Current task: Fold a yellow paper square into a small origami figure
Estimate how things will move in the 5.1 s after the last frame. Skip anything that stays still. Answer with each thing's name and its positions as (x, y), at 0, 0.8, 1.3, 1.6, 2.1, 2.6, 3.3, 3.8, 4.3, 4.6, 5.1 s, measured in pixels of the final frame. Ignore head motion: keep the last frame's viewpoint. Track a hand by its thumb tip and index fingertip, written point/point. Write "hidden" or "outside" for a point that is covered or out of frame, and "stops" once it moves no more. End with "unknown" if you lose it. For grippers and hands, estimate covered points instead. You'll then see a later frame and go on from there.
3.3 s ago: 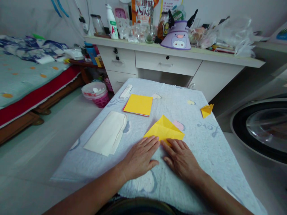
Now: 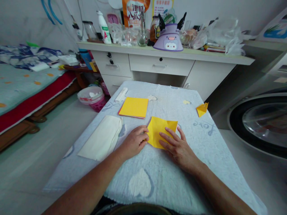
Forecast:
right hand: (167, 146)/(159, 143) (165, 146)/(165, 147) (167, 145)/(166, 146) (167, 143)/(170, 148) (168, 142)/(172, 146) (170, 142)/(172, 146) (170, 141)/(173, 139) (166, 148)/(162, 146) (163, 157)/(164, 142) (162, 157)/(163, 142) (157, 159)/(156, 143)

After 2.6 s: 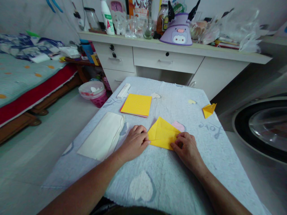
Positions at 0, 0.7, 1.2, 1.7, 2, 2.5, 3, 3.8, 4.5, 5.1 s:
left hand: (147, 140)/(147, 143) (147, 141)/(146, 143) (147, 140)/(146, 143) (147, 141)/(146, 143) (147, 140)/(147, 143) (147, 141)/(146, 143) (148, 141)/(146, 143) (141, 143)/(143, 143) (142, 143)/(143, 146) (144, 142)/(143, 146)
right hand: (173, 143)/(175, 147) (174, 142)/(176, 141) (169, 150)/(165, 147) (165, 158)/(167, 143) (165, 158)/(167, 143) (159, 161)/(159, 144) (156, 161)/(158, 146) (151, 168)/(152, 146) (153, 165)/(152, 148) (164, 155)/(159, 146)

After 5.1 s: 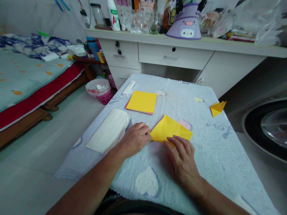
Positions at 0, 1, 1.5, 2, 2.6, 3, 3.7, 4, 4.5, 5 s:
left hand: (149, 139)/(148, 142) (146, 139)/(149, 136) (147, 138)/(149, 138) (149, 136)/(149, 138) (148, 136)/(149, 138) (148, 136)/(150, 137) (165, 164)/(161, 145) stops
right hand: (170, 152)/(165, 143) (173, 145)/(172, 143) (174, 141)/(176, 139) (174, 138)/(175, 136) stops

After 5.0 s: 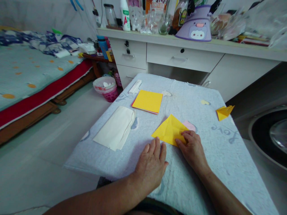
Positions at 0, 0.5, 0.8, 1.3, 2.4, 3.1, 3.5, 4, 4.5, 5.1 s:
left hand: (168, 162)/(164, 144) (169, 163)/(164, 142) (170, 164)/(166, 142) (171, 166)/(168, 144) (166, 165)/(161, 140) (172, 170)/(171, 149) (174, 170)/(169, 144) (172, 170)/(169, 145) (171, 169)/(169, 145) (169, 167)/(170, 145)
right hand: (177, 139)/(178, 137) (178, 138)/(179, 137) (178, 138)/(178, 137) (178, 138)/(178, 137) (178, 139)/(178, 137) (178, 138)/(178, 138) (179, 139)/(179, 138) (180, 147)/(180, 146) (182, 141)/(185, 147) (183, 141)/(184, 144)

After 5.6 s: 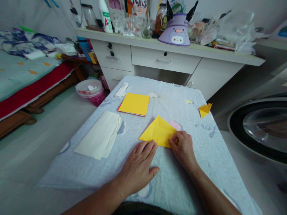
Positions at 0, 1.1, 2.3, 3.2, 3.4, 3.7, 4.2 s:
left hand: (156, 169)/(157, 146) (161, 168)/(159, 147) (153, 164)/(148, 144) (147, 160)/(142, 141) (147, 160)/(143, 141) (146, 158)/(141, 141) (151, 159)/(152, 145)
right hand: (171, 139)/(172, 141) (162, 144)/(159, 147) (154, 140)/(159, 141) (150, 140)/(159, 139) (149, 139)/(159, 138) (150, 140)/(158, 137) (155, 139)/(159, 136)

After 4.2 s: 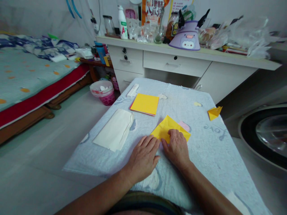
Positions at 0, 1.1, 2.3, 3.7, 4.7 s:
creased yellow paper square: (169, 129) (170, 131) (170, 133) (174, 125) (170, 125)
left hand: (160, 156)/(161, 143) (158, 155)/(161, 142) (156, 154)/(160, 142) (160, 141)/(164, 144) (161, 141)/(164, 143)
right hand: (164, 138)/(168, 135) (165, 163)/(164, 144) (193, 161)/(188, 154) (191, 132)/(193, 127) (194, 130)/(197, 125)

